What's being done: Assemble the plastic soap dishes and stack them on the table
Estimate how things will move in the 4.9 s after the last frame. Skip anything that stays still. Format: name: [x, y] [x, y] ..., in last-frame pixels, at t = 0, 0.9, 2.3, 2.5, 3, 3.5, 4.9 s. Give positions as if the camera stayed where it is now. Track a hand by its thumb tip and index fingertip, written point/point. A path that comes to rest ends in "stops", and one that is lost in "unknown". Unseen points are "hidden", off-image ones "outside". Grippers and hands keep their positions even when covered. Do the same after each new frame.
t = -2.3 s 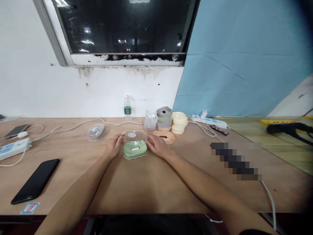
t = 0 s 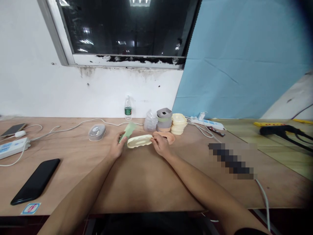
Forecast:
green soap dish body: [128, 132] [132, 136] [153, 143] [164, 132] [164, 135] stops
grey soap dish body: [97, 133] [97, 133] [97, 133] [97, 133] [99, 132] [102, 133] [120, 136]
clear plastic lid: [97, 130] [97, 130] [97, 130] [97, 130] [98, 130] [102, 131] [138, 143]
cream soap dish tray: [140, 141] [182, 118] [180, 116] stops
left hand: [126, 137]/[126, 133] [131, 143]/[129, 136] [132, 146]/[132, 136] [113, 132]/[108, 127] [104, 136]/[94, 131] [106, 135]/[99, 130] [128, 139]/[132, 137]
right hand: [152, 140]/[152, 141] [194, 116]/[193, 120] [163, 135]/[160, 132] [174, 128]/[172, 130] [174, 128]/[172, 133] [172, 130]/[172, 134] [149, 148]/[146, 139]

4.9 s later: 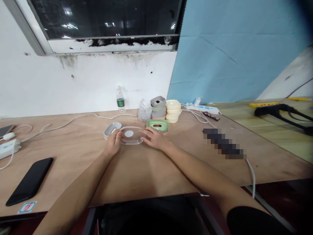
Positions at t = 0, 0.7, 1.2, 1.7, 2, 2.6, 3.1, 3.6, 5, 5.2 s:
grey soap dish body: [112, 130] [116, 128] [115, 130] [116, 129] [116, 129] [126, 127] [124, 124] [119, 126] [122, 129] [122, 129]
clear plastic lid: [131, 135] [142, 127] [149, 100] [145, 108] stops
cream soap dish tray: hidden hidden hidden hidden hidden [126, 134] [126, 134] [160, 115] [174, 101] [172, 102]
left hand: [120, 132]/[125, 130] [118, 131]/[119, 127] [114, 130]/[109, 126] [118, 133]/[111, 127] [119, 136]/[113, 128] [117, 130]/[125, 129] [114, 126]/[123, 125] [109, 126]/[116, 125] [113, 127]/[119, 126] [113, 127]/[119, 126]
right hand: [142, 138]/[139, 130] [150, 134]/[152, 127] [157, 104]/[155, 107] [149, 101]/[148, 103] [150, 101]/[149, 102] [137, 132]/[140, 131] [138, 134]/[139, 129] [170, 117]/[173, 114] [175, 103]/[180, 99] [175, 104]/[178, 101]

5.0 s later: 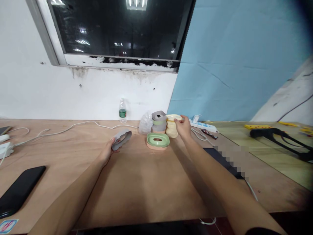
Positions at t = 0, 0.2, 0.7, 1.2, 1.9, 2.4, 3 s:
grey soap dish body: [122, 140] [122, 141] [129, 142] [152, 139] [157, 141] [156, 140] [151, 138]
left hand: [114, 138]/[119, 137] [114, 138]/[119, 137] [125, 146]/[124, 141] [137, 136]/[140, 131] [152, 148]/[147, 143] [150, 150]/[146, 139] [148, 145]/[139, 136]
right hand: [175, 119]/[180, 116] [175, 120]/[178, 118] [162, 138]/[161, 136] [160, 141]/[159, 137] [165, 134]/[165, 133] [163, 136]/[163, 132] [154, 148]/[159, 131]

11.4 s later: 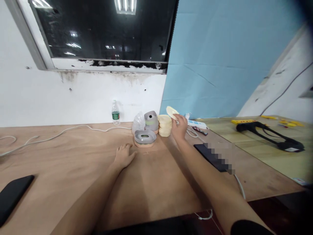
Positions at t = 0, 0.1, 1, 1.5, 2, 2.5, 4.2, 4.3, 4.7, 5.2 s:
grey soap dish body: [145, 136] [145, 136] [144, 137] [146, 133] [140, 145] [136, 155] [136, 161] stops
clear plastic lid: [139, 121] [139, 121] hidden hidden hidden hidden [137, 125] [137, 134] [136, 149] [136, 155]
cream soap dish tray: [173, 113] [171, 113] [150, 142] [135, 161] stops
right hand: [173, 119]/[172, 116] [174, 120]/[174, 117] [152, 140]/[153, 134] [150, 141]/[152, 136] [151, 146]/[150, 143] [144, 147]/[141, 147] [146, 129]/[149, 131] [146, 136]/[148, 139] [144, 141]/[146, 149] [142, 146]/[148, 155]

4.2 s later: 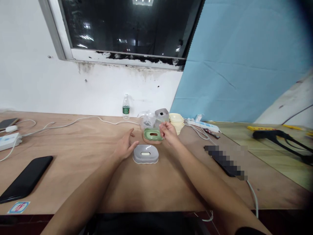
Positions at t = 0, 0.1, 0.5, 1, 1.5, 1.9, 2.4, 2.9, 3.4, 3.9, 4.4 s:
grey soap dish body: [146, 154] [146, 154] [146, 154] [146, 154] [147, 155] [145, 153] [141, 147] [116, 137] [97, 130] [95, 130] [98, 130]
clear plastic lid: [150, 121] [149, 130] [146, 144] [146, 150] [146, 151] [144, 149] [140, 144] [116, 133] [97, 128] stops
left hand: [137, 142]/[133, 129] [139, 143]/[133, 128] [136, 138]/[135, 133] [141, 144]/[141, 144] [141, 145]/[141, 145] [139, 142]/[135, 142] [141, 144]/[140, 139] [125, 140]/[129, 134] [111, 135]/[101, 128] [104, 133]/[97, 128] [99, 133]/[96, 128]
right hand: [160, 125]/[161, 127] [158, 132]/[159, 136] [155, 137]/[157, 145] [153, 142]/[157, 151] [152, 146]/[158, 152] [151, 145]/[157, 152] [148, 148]/[154, 153] [156, 139]/[157, 143] [174, 131]/[176, 128] [179, 129]/[182, 125] [178, 125]/[179, 121]

